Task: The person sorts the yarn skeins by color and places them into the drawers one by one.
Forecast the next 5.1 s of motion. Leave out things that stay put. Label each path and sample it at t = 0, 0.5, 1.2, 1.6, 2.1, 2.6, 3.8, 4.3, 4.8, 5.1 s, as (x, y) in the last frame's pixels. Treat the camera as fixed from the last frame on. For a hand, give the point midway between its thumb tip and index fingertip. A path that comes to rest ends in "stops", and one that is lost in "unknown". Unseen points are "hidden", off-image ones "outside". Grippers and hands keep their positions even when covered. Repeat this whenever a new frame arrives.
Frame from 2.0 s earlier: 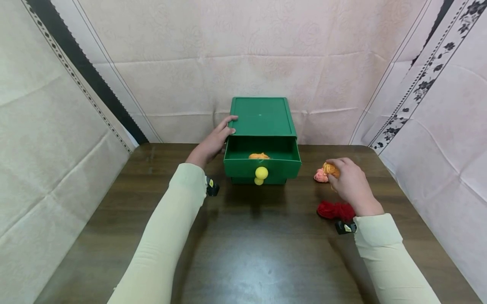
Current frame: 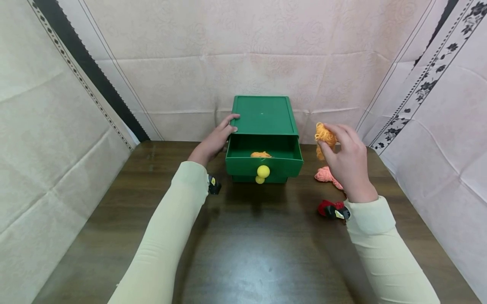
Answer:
orange yarn skein: (325, 137) (319, 129) (302, 127) (290, 130) (286, 138) (284, 142) (272, 150) (273, 145) stops
right hand: (320, 133) (315, 124) (298, 122) (288, 127) (284, 135) (281, 139) (276, 150) (269, 162) (267, 169) (265, 172)

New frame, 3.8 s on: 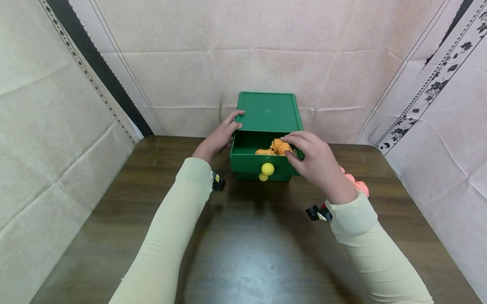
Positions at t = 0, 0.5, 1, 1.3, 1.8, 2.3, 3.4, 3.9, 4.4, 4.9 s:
green drawer with yellow knob: (268, 159) (268, 159) (268, 159) (272, 158) (273, 157) (272, 153) (271, 146) (271, 143) stops
right hand: (282, 147) (274, 160) (272, 166) (270, 170) (267, 173) (265, 168) (266, 153) (267, 149) stops

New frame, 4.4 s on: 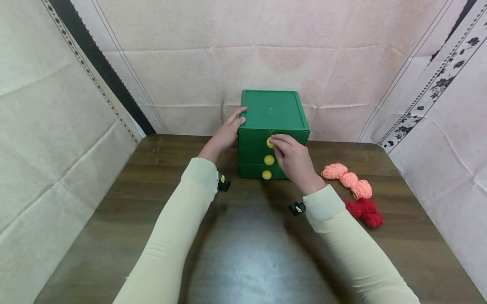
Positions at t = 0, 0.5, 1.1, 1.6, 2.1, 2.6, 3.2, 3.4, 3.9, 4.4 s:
right hand: (268, 144) (269, 144) (269, 144) (271, 147) (272, 153) (268, 157) (264, 159) (263, 161) (263, 162) (263, 165)

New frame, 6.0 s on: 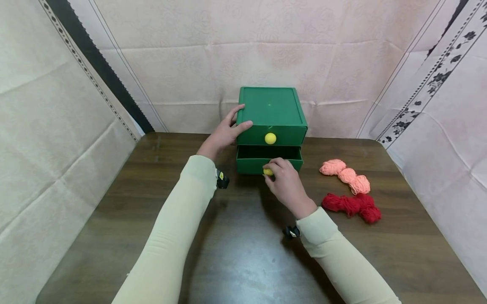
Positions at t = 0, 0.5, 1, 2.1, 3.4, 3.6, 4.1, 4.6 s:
right hand: (261, 173) (262, 177) (262, 181) (264, 185) (290, 169) (296, 166) (309, 164) (317, 168)

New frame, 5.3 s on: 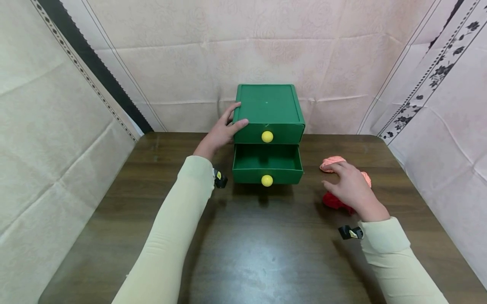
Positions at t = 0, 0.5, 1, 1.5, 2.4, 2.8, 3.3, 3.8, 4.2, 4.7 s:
red yarn skein: (333, 201) (333, 201) (333, 201) (331, 198) (328, 191) (326, 183) (323, 173) (319, 165) (314, 159) (305, 153)
right hand: (322, 176) (323, 182) (325, 192) (327, 198) (325, 191) (321, 185) (317, 173) (313, 165) (309, 159) (300, 152)

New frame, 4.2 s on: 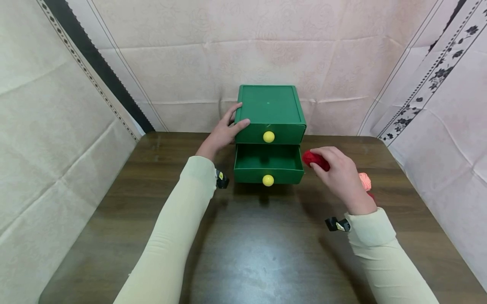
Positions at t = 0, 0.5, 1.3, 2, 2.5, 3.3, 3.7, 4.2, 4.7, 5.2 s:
red yarn skein: (315, 160) (306, 153) (290, 150) (284, 155) (280, 164) stops
right hand: (310, 159) (301, 152) (287, 152) (280, 156) (279, 160) (292, 160) (301, 161) (314, 162) (321, 165) (324, 168)

